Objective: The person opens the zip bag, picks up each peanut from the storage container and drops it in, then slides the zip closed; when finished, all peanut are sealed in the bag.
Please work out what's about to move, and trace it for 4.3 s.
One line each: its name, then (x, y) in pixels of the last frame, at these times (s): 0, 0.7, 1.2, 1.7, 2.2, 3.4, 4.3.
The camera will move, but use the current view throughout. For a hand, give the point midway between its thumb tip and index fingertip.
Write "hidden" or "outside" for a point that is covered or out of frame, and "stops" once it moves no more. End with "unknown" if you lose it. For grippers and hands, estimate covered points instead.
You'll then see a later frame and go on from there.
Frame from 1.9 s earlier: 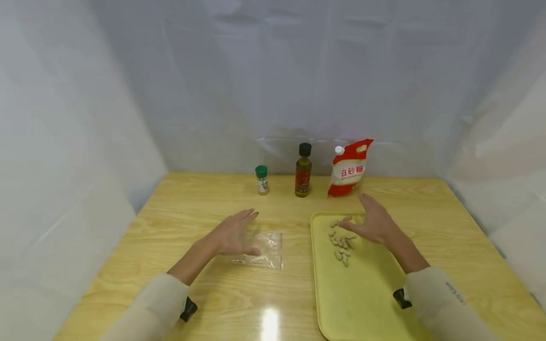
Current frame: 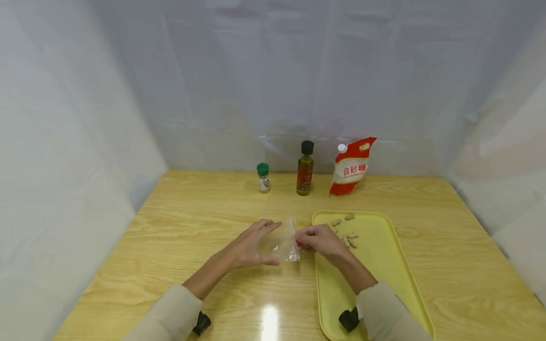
left hand: (274, 240) (281, 231) (277, 235) (273, 230) (273, 238) (283, 237) (273, 230)
right hand: (288, 236) (285, 236) (282, 238) (284, 235) (281, 239) (281, 240) (336, 211)

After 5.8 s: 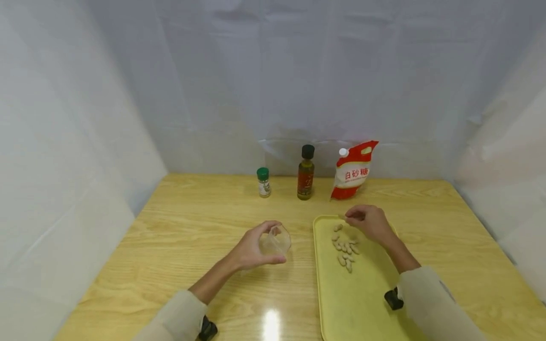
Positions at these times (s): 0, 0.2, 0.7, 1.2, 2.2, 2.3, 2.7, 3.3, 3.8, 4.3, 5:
peanut in shell: (342, 216) (326, 218) (285, 238) hidden hidden hidden hidden hidden hidden hidden hidden
peanut in shell: (338, 227) (338, 227) (338, 227) (338, 227) (339, 227) (338, 228) (337, 228) (327, 225) (292, 233) hidden hidden
right hand: (335, 217) (321, 217) (282, 234) (285, 234) (329, 222) (329, 223) (329, 223) (320, 220) (288, 230) (288, 229) (325, 227)

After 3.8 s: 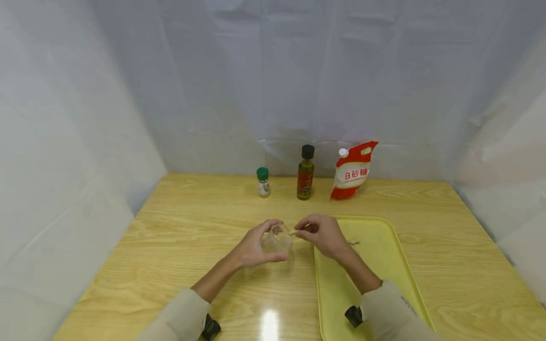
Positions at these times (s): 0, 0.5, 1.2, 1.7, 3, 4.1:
peanut in shell: (335, 237) (335, 237) (335, 237) (335, 237) (295, 234) hidden
right hand: (288, 230) (287, 229) (324, 227) (326, 232) (290, 231) (328, 228)

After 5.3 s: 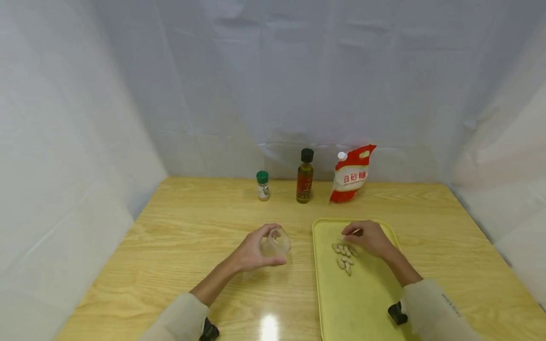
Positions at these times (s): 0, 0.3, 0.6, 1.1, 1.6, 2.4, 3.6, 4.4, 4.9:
peanut in shell: (346, 239) (323, 237) (301, 239) (282, 241) hidden hidden hidden hidden hidden
peanut in shell: (353, 252) (353, 252) (353, 252) (353, 252) (353, 251) (353, 249) (325, 239) (284, 238) hidden
right hand: (334, 234) (317, 234) (297, 235) (279, 237) (304, 231) (342, 240) (316, 236) (284, 237) (314, 234)

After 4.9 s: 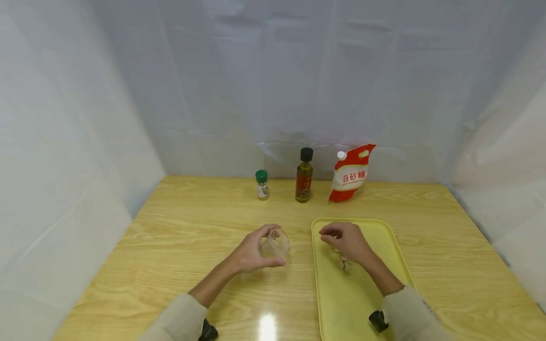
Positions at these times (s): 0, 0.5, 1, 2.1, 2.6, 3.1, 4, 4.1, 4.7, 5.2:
peanut in shell: (346, 250) (346, 250) (345, 248) (284, 241) hidden hidden hidden hidden hidden hidden
peanut in shell: (341, 249) (341, 249) (341, 249) (341, 249) (341, 249) (341, 249) (340, 243) (340, 241) (307, 239) (281, 241)
right hand: (313, 233) (332, 241) (335, 243) (280, 237) (293, 234) (326, 234) (331, 239) (330, 238) (300, 236) (278, 239)

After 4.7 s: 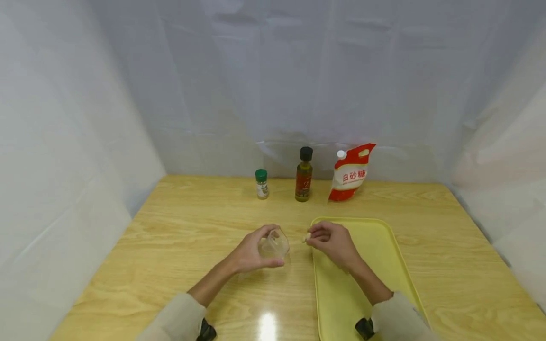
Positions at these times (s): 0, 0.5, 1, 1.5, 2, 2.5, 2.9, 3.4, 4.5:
peanut in shell: (306, 238) (281, 240) hidden hidden hidden hidden hidden hidden hidden
peanut in shell: (335, 247) (335, 247) (335, 247) (335, 247) (335, 246) (324, 236) (301, 239) (282, 241) hidden
right hand: (299, 236) (277, 238) (305, 232) (326, 237) (327, 242) (316, 233) (295, 236) (280, 239) (327, 245)

